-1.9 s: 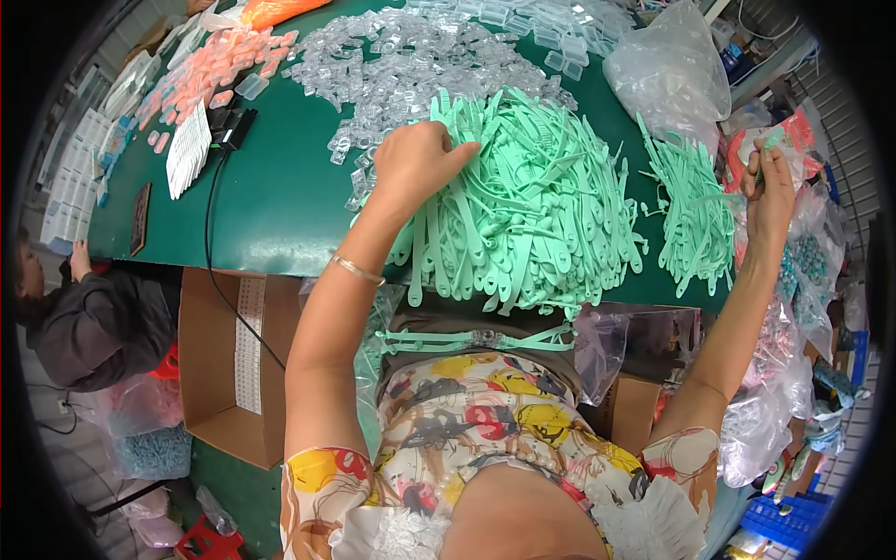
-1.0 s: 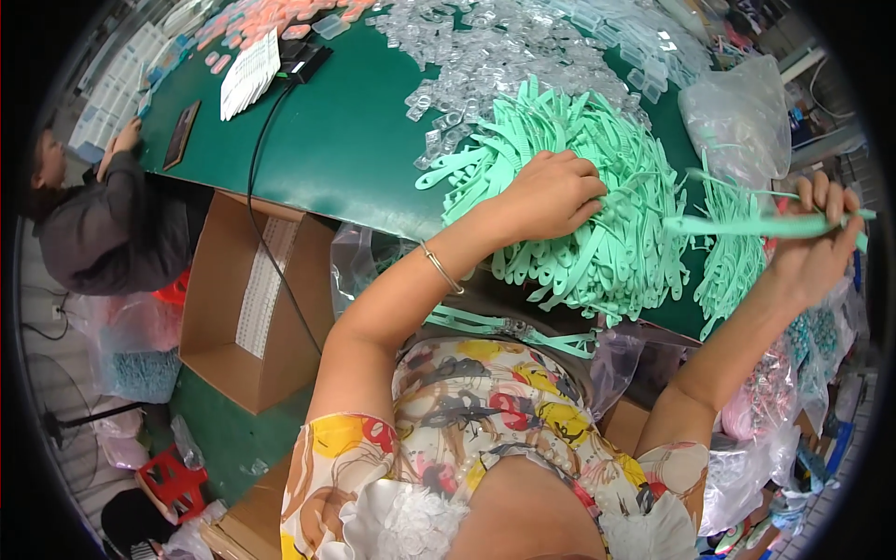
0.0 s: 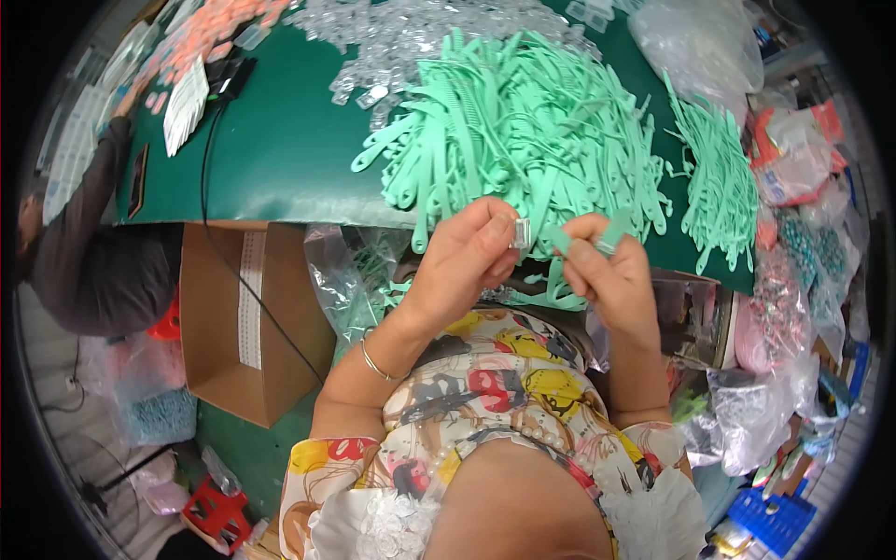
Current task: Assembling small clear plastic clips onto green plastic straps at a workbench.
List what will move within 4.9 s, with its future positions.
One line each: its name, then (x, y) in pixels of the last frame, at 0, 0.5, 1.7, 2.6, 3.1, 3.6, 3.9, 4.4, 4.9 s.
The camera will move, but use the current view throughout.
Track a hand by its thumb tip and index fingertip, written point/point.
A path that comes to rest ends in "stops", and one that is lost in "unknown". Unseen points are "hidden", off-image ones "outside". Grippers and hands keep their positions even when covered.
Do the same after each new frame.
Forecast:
green plastic strap: (612, 238) (597, 254) (604, 275) (600, 291) (602, 292) (606, 276) (570, 313) (586, 301) (588, 300)
green plastic strap: (561, 245) (562, 272) (539, 287) (532, 291) (542, 316) (539, 281) (543, 288) stops
small clear plastic clip: (521, 234) (545, 261) (548, 287) (543, 293) (523, 288) (502, 283) (509, 284) (522, 284) (522, 280)
left hand: (501, 214)/(520, 230) (527, 235)/(543, 259) (523, 274)/(526, 283) (536, 301)/(531, 278) (530, 308)/(521, 330) (509, 247)/(514, 291) (525, 272)/(526, 297) (515, 277)/(516, 295) (511, 276)/(515, 281)
right hand: (575, 240)/(562, 244) (568, 263)/(552, 269) (540, 298)/(545, 276) (556, 285)/(555, 299) (556, 310)/(559, 334) (546, 292)/(555, 279) (525, 307)/(530, 269) (537, 302)/(543, 271) (537, 299)/(543, 271)

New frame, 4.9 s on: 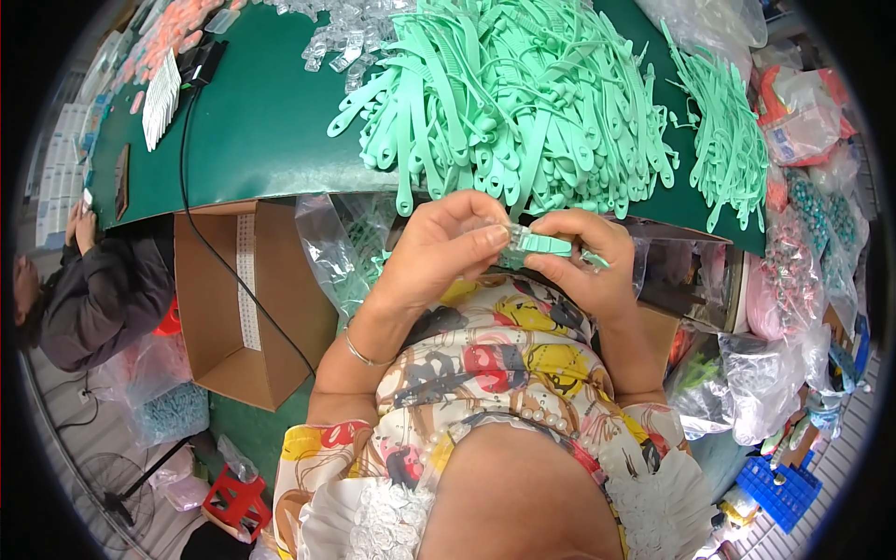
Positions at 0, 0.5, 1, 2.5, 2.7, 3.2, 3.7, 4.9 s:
green plastic strap: (592, 259) (535, 249) (542, 237) (533, 243) (522, 231) (515, 240) (507, 248) (536, 257)
small clear plastic clip: hidden (508, 216) (503, 216) (508, 233) (511, 231) (496, 243) hidden hidden
left hand: (503, 235)/(508, 241) (516, 231)/(515, 227) (488, 213)/(491, 249) (492, 225)/(506, 256) (502, 234)/(504, 246) (495, 233)/(504, 233) (499, 244)/(486, 245) (515, 244)/(515, 267)
right hand: (534, 260)/(539, 228) (527, 246)/(522, 211) (539, 244)/(550, 227) (529, 234)/(532, 223) (524, 234)/(526, 231) (514, 248)/(515, 231) (500, 262)/(502, 234) (521, 268)/(527, 239)

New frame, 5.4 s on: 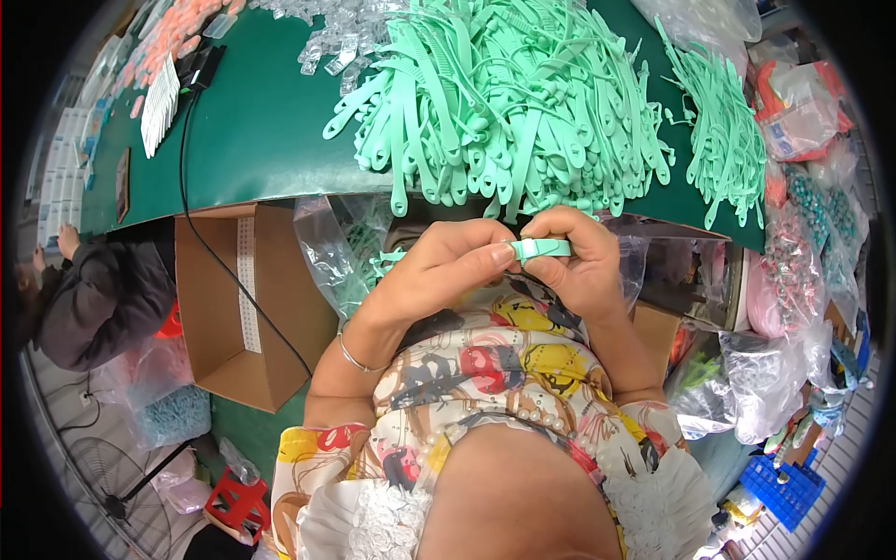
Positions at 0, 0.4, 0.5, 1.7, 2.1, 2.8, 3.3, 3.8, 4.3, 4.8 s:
green plastic strap: hidden hidden hidden (744, 136) (798, 109) (629, 92) (695, 69) (747, 46) (679, 41) (588, 85)
green plastic strap: hidden hidden hidden hidden hidden (543, 140) (632, 98) (632, 107) (632, 55) (526, 59)
left hand: (509, 246)/(516, 267) (508, 245)/(507, 268) (510, 248)/(512, 271) (445, 228)/(442, 213) (498, 105)/(470, 90) (539, 133)/(537, 125) (567, 112)/(562, 103) (386, 52)/(391, 41) (377, 35)/(373, 30) (429, 34)/(433, 21)
right hand: (524, 261)/(532, 236) (528, 264)/(535, 234) (534, 267)/(537, 236) (731, 121)/(734, 123) (797, 112)/(790, 103) (590, 103)/(562, 105) (662, 53)/(637, 45) (722, 29)/(687, 27) (647, 37)/(615, 47) (541, 71)/(545, 68)

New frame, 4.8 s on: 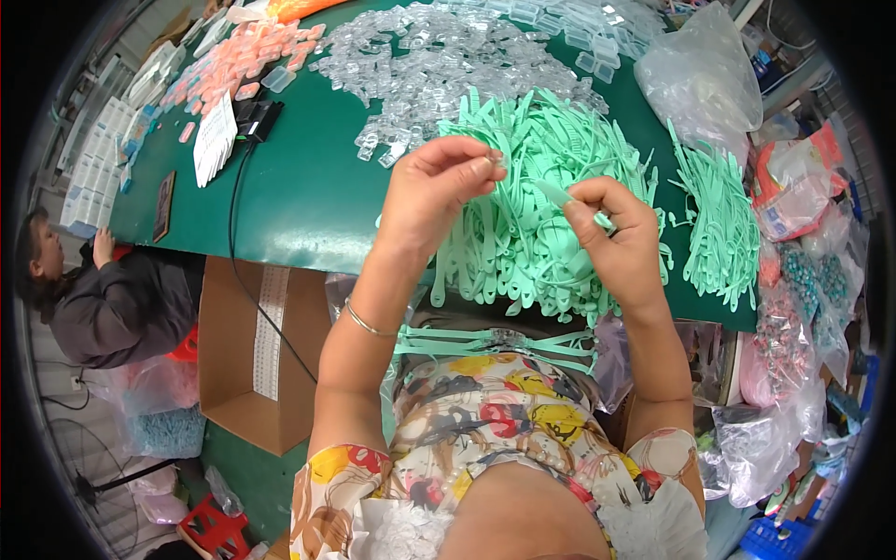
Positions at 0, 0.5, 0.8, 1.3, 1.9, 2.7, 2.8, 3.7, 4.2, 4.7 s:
green plastic strap: (602, 221) (575, 268) (558, 274) (577, 266) (584, 262) (678, 232) (697, 254) (577, 319) (598, 348) (582, 334)
green plastic strap: (557, 196) (554, 217) (546, 219) (559, 227) (564, 241) (632, 215) (646, 233) (555, 292) (562, 301) (545, 311)
small clear plastic clip: hidden hidden hidden hidden hidden hidden hidden (530, 277) (543, 292) (558, 310)
left hand: (482, 162)/(486, 149) (517, 204)/(522, 186) (516, 211)/(519, 193) (525, 220)/(529, 204) (543, 225)/(542, 237) (398, 139)/(387, 144) (403, 133)/(407, 133) (509, 257)/(533, 279) (530, 289)/(533, 286) (525, 293)/(528, 303)
right hand: (567, 209)/(570, 204) (559, 233)/(574, 222) (558, 236)/(570, 228) (555, 238)/(567, 224) (542, 250)/(557, 219) (629, 229)/(620, 213) (650, 253)/(640, 230) (546, 303)/(552, 283) (567, 309)/(573, 308) (546, 321)/(552, 295)

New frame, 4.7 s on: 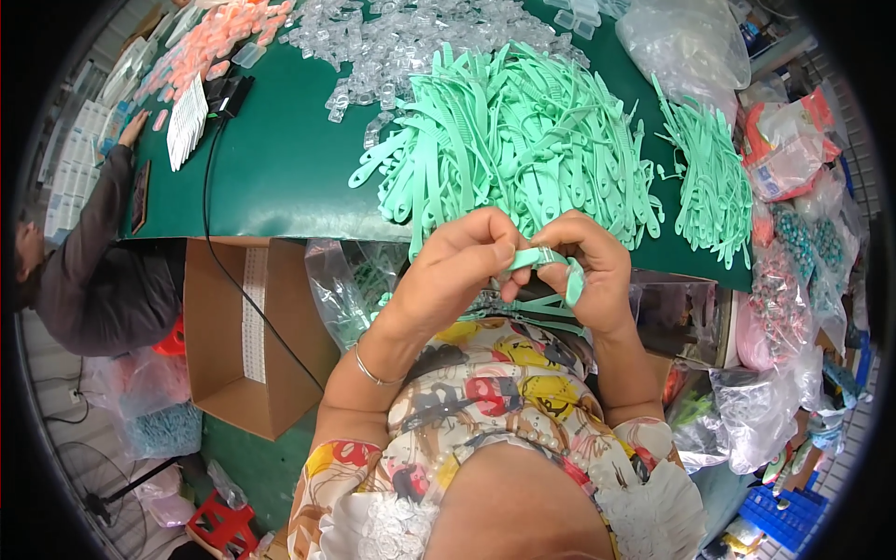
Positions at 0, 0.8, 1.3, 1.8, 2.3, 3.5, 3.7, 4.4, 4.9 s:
green plastic strap: (574, 283) (588, 271) (612, 255) (607, 247) hidden (532, 261) stops
small clear plastic clip: (546, 256) hidden hidden (489, 234) hidden hidden hidden hidden hidden
small clear plastic clip: hidden hidden hidden (451, 225) (520, 227) (517, 257) (515, 261) stops
left hand: (509, 237)/(513, 250) (533, 279)/(520, 263) (523, 262)/(525, 286) (470, 217)/(479, 210) (521, 257)/(522, 241) (496, 244)/(493, 290) (497, 249)/(493, 292) (496, 255)/(497, 297) (497, 261)/(493, 297)
right hand: (534, 270)/(539, 242) (547, 262)/(550, 266) (559, 266)/(552, 273) (561, 249)/(561, 252) (511, 267)/(508, 250) (540, 253)/(529, 257) (538, 255)/(529, 258) (537, 259)/(527, 265) (534, 259)/(525, 265)

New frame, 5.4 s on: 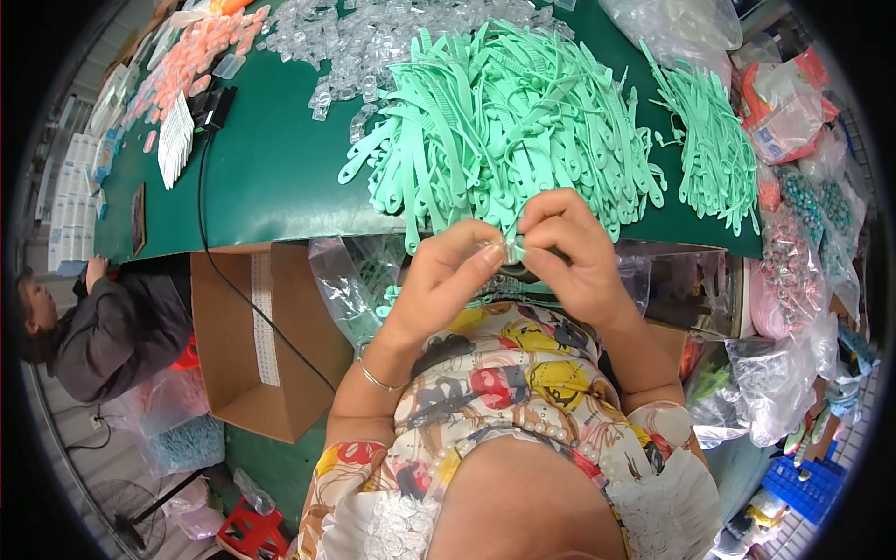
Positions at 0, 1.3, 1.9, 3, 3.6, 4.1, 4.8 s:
green plastic strap: (515, 252) (504, 269) (535, 297) (551, 298) (554, 285) stops
small clear plastic clip: (510, 252) (477, 275) hidden hidden hidden hidden hidden
green plastic strap: hidden hidden hidden hidden (712, 122) (791, 73) (583, 15)
left hand: (495, 254)/(504, 248) (512, 277)/(505, 263) (518, 300)/(519, 314) (421, 325)/(430, 307) (434, 286)/(435, 272) (445, 109)/(422, 118) (531, 131)/(526, 122)
right hand: (523, 250)/(529, 244) (525, 272)/(534, 278) (544, 305)/(551, 312) (566, 313)/(568, 292) (696, 114)/(700, 114) (795, 83)/(782, 74) (604, 37)/(576, 39)

